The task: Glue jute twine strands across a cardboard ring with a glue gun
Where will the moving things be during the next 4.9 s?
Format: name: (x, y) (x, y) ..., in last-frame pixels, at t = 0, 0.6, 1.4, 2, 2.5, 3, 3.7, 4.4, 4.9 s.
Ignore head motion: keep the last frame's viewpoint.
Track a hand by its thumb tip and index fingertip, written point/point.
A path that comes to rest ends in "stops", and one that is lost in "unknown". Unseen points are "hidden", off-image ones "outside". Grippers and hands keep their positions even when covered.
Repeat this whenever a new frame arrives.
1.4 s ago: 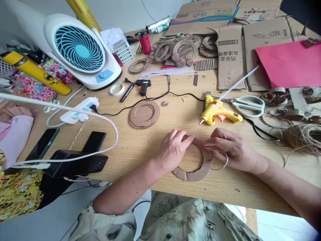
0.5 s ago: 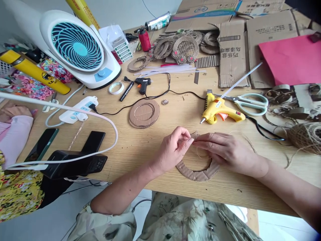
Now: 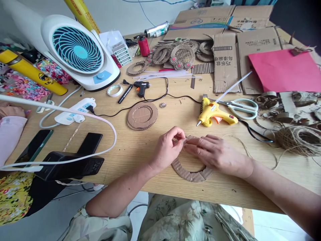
yellow hot glue gun: (215, 112) (212, 113) (207, 114) (203, 117) stops
jute twine strand: (187, 139) (195, 153) stops
left hand: (182, 140)/(184, 141) (180, 140)/(184, 138) (181, 145)/(180, 133) stops
right hand: (198, 152)/(187, 148) (213, 123)/(218, 109) (211, 127)/(215, 110) (209, 129)/(210, 113) (210, 129)/(210, 114) stops

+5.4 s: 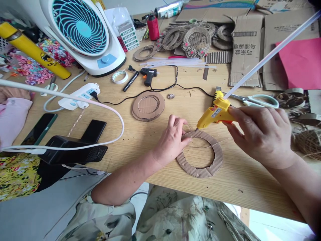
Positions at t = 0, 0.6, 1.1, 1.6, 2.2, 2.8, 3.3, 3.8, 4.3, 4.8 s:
yellow hot glue gun: (219, 112) (217, 112) (217, 112) (219, 113) (219, 113) (233, 105) (227, 103) (227, 106) stops
jute twine strand: (201, 147) (201, 147) (201, 147) (201, 148) (201, 147) (201, 147) (202, 148) (201, 152) (204, 148) (212, 147)
left hand: (188, 139)/(188, 127) (188, 139)/(188, 127) (188, 140)/(188, 127) (188, 140)/(188, 126) (188, 140)/(188, 127) (188, 140)/(188, 127) (186, 128)/(194, 123) (192, 135)/(190, 128) (190, 134)/(194, 134) (187, 136)/(191, 138)
right hand: (228, 123)/(230, 106) (227, 123)/(228, 105) (227, 123)/(228, 106) (230, 124)/(228, 108) (232, 124)/(232, 107) (235, 120)/(246, 97) (229, 113)/(238, 98) (225, 121)/(229, 109) (206, 138)/(200, 137) (208, 137)/(202, 137)

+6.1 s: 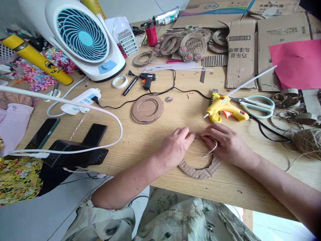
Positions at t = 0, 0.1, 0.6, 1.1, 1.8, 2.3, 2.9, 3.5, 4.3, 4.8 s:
jute twine strand: (213, 149) (213, 149) (213, 149) (213, 148) (213, 148) (213, 148) (213, 148) (238, 122) (201, 156) (202, 154)
left hand: (186, 140)/(193, 135) (186, 140)/(193, 135) (187, 141)/(194, 135) (181, 135)/(190, 135) (182, 137)/(189, 140) (183, 139)/(191, 137) (188, 140)/(196, 136) (189, 142)/(189, 126) (182, 136)/(192, 137) (180, 134)/(192, 134)
right hand: (206, 138)/(201, 138) (206, 138)/(202, 139) (206, 138)/(201, 139) (206, 138)/(201, 139) (205, 139)/(201, 139) (206, 138)/(201, 139) (206, 138)/(201, 139) (237, 121)/(239, 119) (221, 126)/(221, 113) (221, 117)/(228, 103)

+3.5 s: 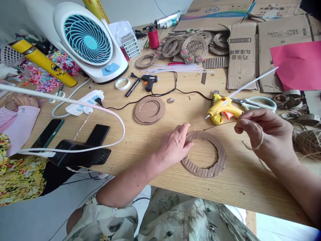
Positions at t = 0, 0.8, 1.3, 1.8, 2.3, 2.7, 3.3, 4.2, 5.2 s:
yellow hot glue gun: (224, 107) (224, 107) (224, 108) (224, 107) (218, 110) (215, 113) stops
jute twine strand: (240, 123) (203, 156) stops
left hand: (190, 143)/(190, 127) (184, 137)/(194, 137) (181, 134)/(194, 134) (185, 136)/(185, 137) (188, 143)/(185, 137) stops
right hand: (238, 122)/(240, 120) (222, 127)/(223, 114) (222, 118)/(229, 104) (223, 121)/(232, 104) (222, 125)/(227, 107) (220, 126)/(225, 109) (221, 127)/(222, 109) (221, 126)/(226, 110) (224, 125)/(224, 109)

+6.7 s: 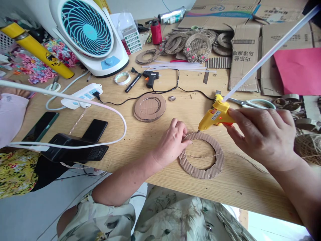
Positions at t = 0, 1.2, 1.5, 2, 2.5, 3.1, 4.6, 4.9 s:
yellow hot glue gun: (219, 114) (217, 115) (219, 114) (225, 107) (223, 109) stops
jute twine strand: (202, 157) (202, 157) (202, 157) (202, 158) (203, 164) (202, 161) (207, 144) (208, 143)
left hand: (189, 143)/(185, 136) (188, 143)/(186, 136) (189, 143)/(185, 136) (186, 127)/(191, 122) (190, 141)/(193, 138) (191, 138)/(193, 140) (187, 140)/(196, 137) (189, 139)/(194, 134)
right hand: (227, 127)/(230, 107) (229, 125)/(228, 110) (229, 125)/(231, 108) (228, 120)/(234, 103) (222, 121)/(232, 105) (203, 141)/(199, 141) (208, 137)/(206, 138) (208, 136)/(206, 138)

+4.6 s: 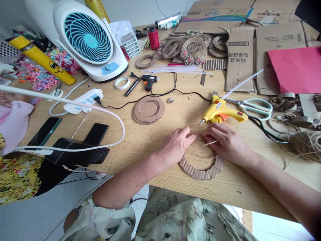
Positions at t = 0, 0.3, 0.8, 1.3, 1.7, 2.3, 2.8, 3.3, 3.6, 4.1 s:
jute twine strand: (206, 145) (206, 144) (207, 144) (206, 143) (206, 143) (219, 131) (198, 133) (200, 152) stops
left hand: (186, 141)/(195, 138) (188, 140)/(192, 135) (188, 140)/(195, 139) (191, 141)/(197, 137) (189, 140)/(193, 141) (190, 143)/(193, 138) (200, 143)/(192, 136) (183, 135)/(191, 136) (178, 135)/(194, 131) (187, 144)/(185, 134)
right hand: (206, 137)/(204, 139) (206, 137)/(204, 139) (206, 138)/(205, 139) (206, 138)/(204, 139) (205, 137)/(204, 139) (222, 130)/(222, 129) (208, 146)/(192, 141) (220, 121)/(226, 106) (220, 121)/(225, 109) (221, 125)/(230, 108)

